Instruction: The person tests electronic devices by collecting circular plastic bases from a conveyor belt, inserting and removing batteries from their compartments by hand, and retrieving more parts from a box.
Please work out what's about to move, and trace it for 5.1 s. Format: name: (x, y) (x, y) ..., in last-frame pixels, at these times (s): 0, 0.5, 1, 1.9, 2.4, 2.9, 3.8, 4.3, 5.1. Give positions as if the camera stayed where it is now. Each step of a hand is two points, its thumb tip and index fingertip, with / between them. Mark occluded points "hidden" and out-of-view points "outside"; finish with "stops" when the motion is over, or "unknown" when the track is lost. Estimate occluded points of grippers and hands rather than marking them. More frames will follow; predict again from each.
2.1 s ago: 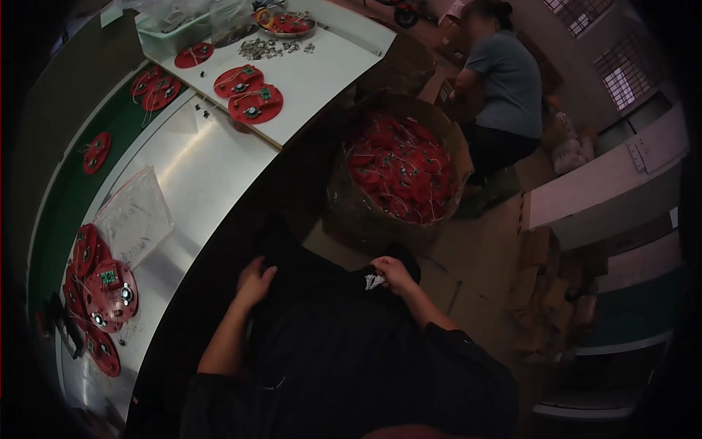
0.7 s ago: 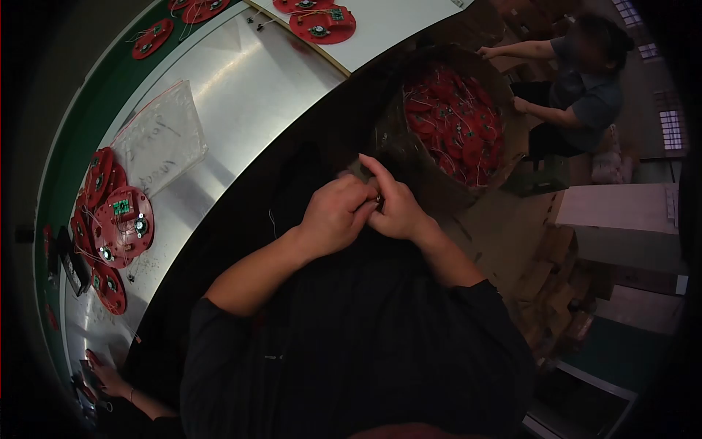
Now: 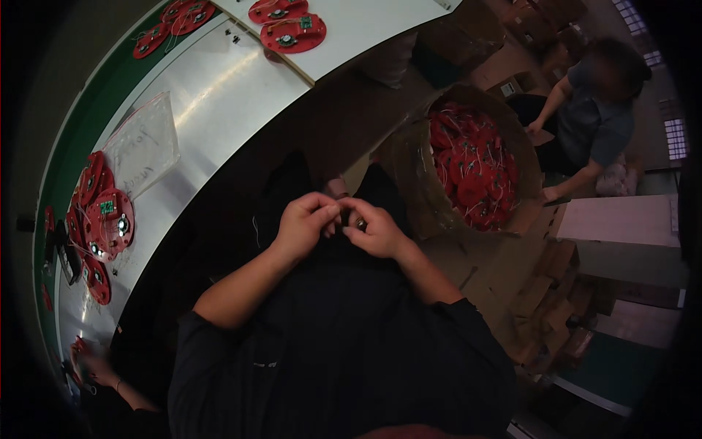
bunch of black and gold batteries: (360, 224) (367, 225) (364, 226) (375, 228) (399, 222) hidden hidden (415, 214) hidden
left hand: (334, 206)/(338, 209) (274, 205)/(271, 211) (244, 226)/(245, 225) (244, 214)/(245, 213) (242, 198)/(240, 196) (294, 184)/(281, 177) (309, 183)/(294, 172) (295, 197)/(282, 183) (295, 220)/(287, 203)
right hand: (349, 232)/(339, 201) (352, 232)/(344, 214) (350, 232)/(343, 218) (363, 230)/(359, 218) (387, 220)/(386, 209) (412, 208)/(411, 202) (422, 207)/(420, 202) (418, 206)/(414, 201) (400, 220)/(392, 219)

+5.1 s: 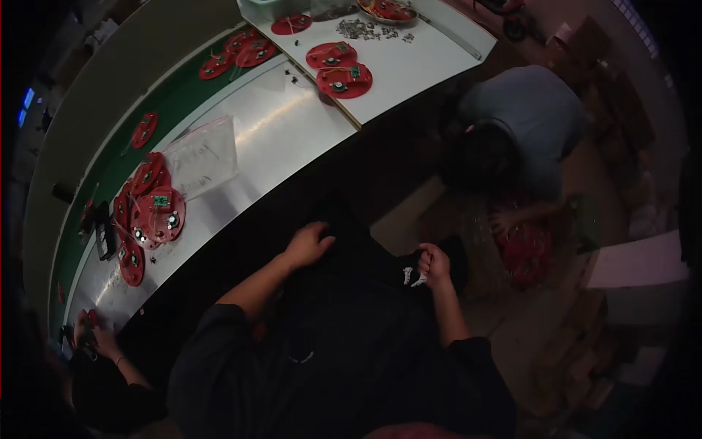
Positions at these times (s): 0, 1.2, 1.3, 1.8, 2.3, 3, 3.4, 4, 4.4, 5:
red circular base with circuit board: (256, 53) (256, 53) (256, 53) (256, 53) (256, 53) (256, 53) (256, 53) (255, 53) (247, 59) (301, 27)
bunch of black and gold batteries: hidden hidden hidden hidden hidden hidden (268, 133) (283, 139) stops
left hand: (333, 239)/(326, 226) (357, 237)/(353, 227) (352, 239)/(349, 228) (289, 192)/(290, 171) (256, 160)/(285, 162) (245, 120)/(271, 118) (275, 129)/(282, 128) (287, 138)/(288, 138) (289, 140)/(291, 136) (288, 134)/(290, 133)
right hand: (429, 247)/(422, 247) (408, 233)/(403, 232) (395, 232)/(391, 232) (347, 219)/(344, 217) (280, 157)/(280, 151) (250, 127)/(247, 119) (243, 71)/(245, 66) (255, 46)/(259, 36) (245, 54)/(254, 37) (301, 23)/(312, 9)

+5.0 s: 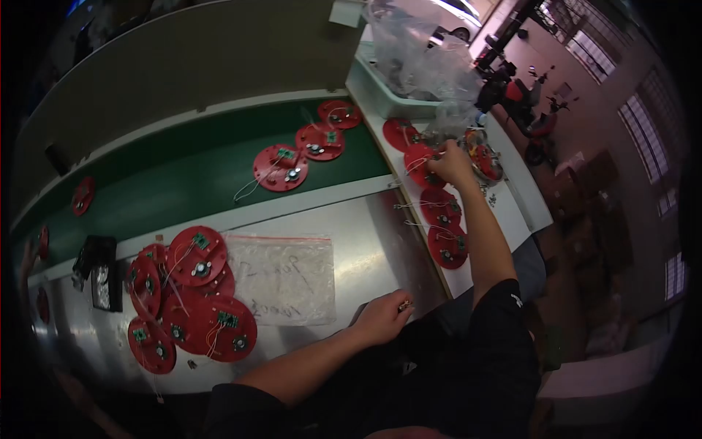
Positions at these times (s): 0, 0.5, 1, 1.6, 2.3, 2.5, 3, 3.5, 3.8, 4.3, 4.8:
red circular base with circuit board: (426, 165) (292, 252) (137, 321) (145, 322) stops
red circular base with circuit board: (281, 167) (281, 167) (281, 167) (281, 167) (319, 164) (322, 163) (270, 299) (276, 309) stops
red circular base with circuit board: (319, 142) (319, 142) (319, 142) (319, 142) (319, 142) (319, 142) (319, 142) (349, 136) (349, 138) (289, 214) (271, 280)
bunch of black and gold batteries: (404, 305) (416, 322) hidden hidden hidden hidden hidden hidden hidden hidden hidden
left hand: (413, 307)/(409, 300) (415, 329)/(417, 323) (411, 315)/(409, 310) (395, 347)/(394, 342) (410, 320)/(409, 316) stops
right hand: (431, 164)/(444, 151) (296, 242)/(293, 217) (125, 309)/(116, 297) (136, 319)/(129, 307) (325, 159)/(324, 144) (326, 159)/(328, 141) (278, 296)/(261, 279) (364, 138)/(358, 120) (362, 138)/(351, 123) (309, 222)/(289, 196) (340, 116)/(336, 99)

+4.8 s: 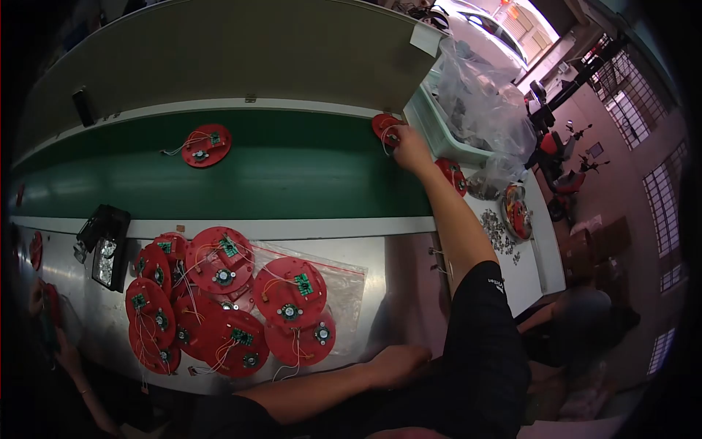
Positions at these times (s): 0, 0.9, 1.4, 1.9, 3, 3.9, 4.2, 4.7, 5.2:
red circular base with circuit board: (388, 130) (313, 195) (259, 317) stops
red circular base with circuit board: (206, 145) (206, 145) (206, 145) (265, 153) (391, 292) stops
bunch of black and gold batteries: hidden hidden hidden hidden (418, 358) (418, 354) (424, 375) (410, 409) (382, 401)
black and gold battery: hidden hidden (498, 282) (498, 282) (498, 282) (506, 289) (460, 369) (428, 401) hidden
left hand: (425, 366)/(423, 363) (426, 365)/(423, 359) (429, 368)/(434, 359) (422, 367)/(428, 355) (425, 368)/(432, 360) (425, 361)/(430, 356) (436, 367)/(442, 360) (421, 408)/(427, 395) (394, 401)/(396, 386)
right hand: (397, 145)/(396, 126) (336, 209)/(319, 173) (261, 200)/(263, 174) (277, 161)/(277, 138) (460, 374)/(473, 363) (506, 295)/(507, 285) (464, 373)/(469, 361) (432, 407)/(438, 397) (393, 396)/(386, 395)

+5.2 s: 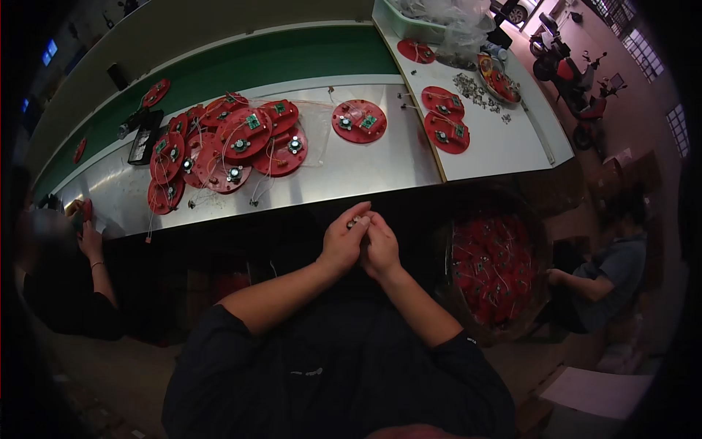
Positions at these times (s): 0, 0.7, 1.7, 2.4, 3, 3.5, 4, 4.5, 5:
red circular base with circuit board: (359, 121) (359, 121) (359, 121) (359, 121) (359, 121) (363, 120) (363, 90) (349, 137) (359, 158)
bunch of black and gold batteries: (353, 223) (366, 251) hidden (389, 231) (410, 162) (416, 152) (419, 153) (411, 143) (398, 133)
left hand: (364, 220)/(368, 207) (339, 234)/(338, 223) (352, 221)/(350, 218) (273, 262)/(273, 254) (330, 222)/(340, 205) (369, 129)/(388, 118) (374, 80)/(380, 60) (334, 108)/(361, 108) (353, 127)/(373, 130)
right hand: (366, 219)/(357, 215) (362, 236)/(360, 233) (317, 276)/(319, 269) (383, 226)/(380, 223) (401, 162)/(402, 150) (406, 150)/(407, 142) (411, 147)/(410, 141) (399, 148)/(400, 134) (387, 139)/(387, 120)

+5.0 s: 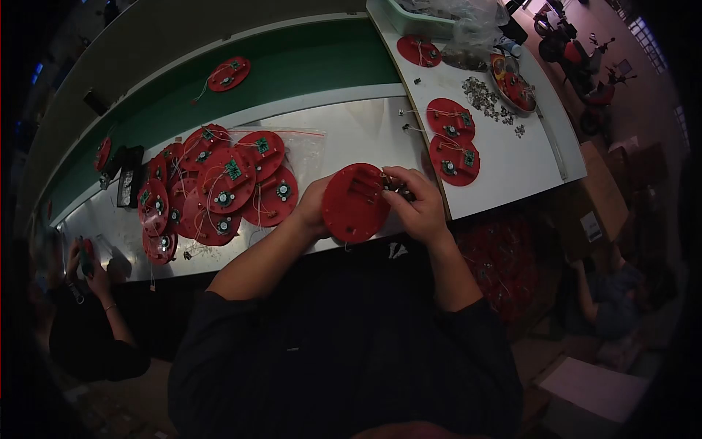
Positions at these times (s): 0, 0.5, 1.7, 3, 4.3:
red circular base with circuit board: (355, 203) (355, 208) (352, 190) stops
bunch of black and gold batteries: (399, 189) (374, 183) (388, 161) (403, 160) (390, 164)
black and gold battery: (391, 182) (363, 177) (353, 164) (347, 156) (350, 158)
left hand: (346, 175)/(370, 175) (346, 177)/(367, 175) (334, 177)/(358, 166) (329, 176)/(350, 156) (332, 179)/(353, 158)
right hand: (386, 196)/(385, 173) (364, 183)/(367, 171) (376, 171)/(378, 152) (409, 148)/(397, 139) (388, 162)/(392, 151)

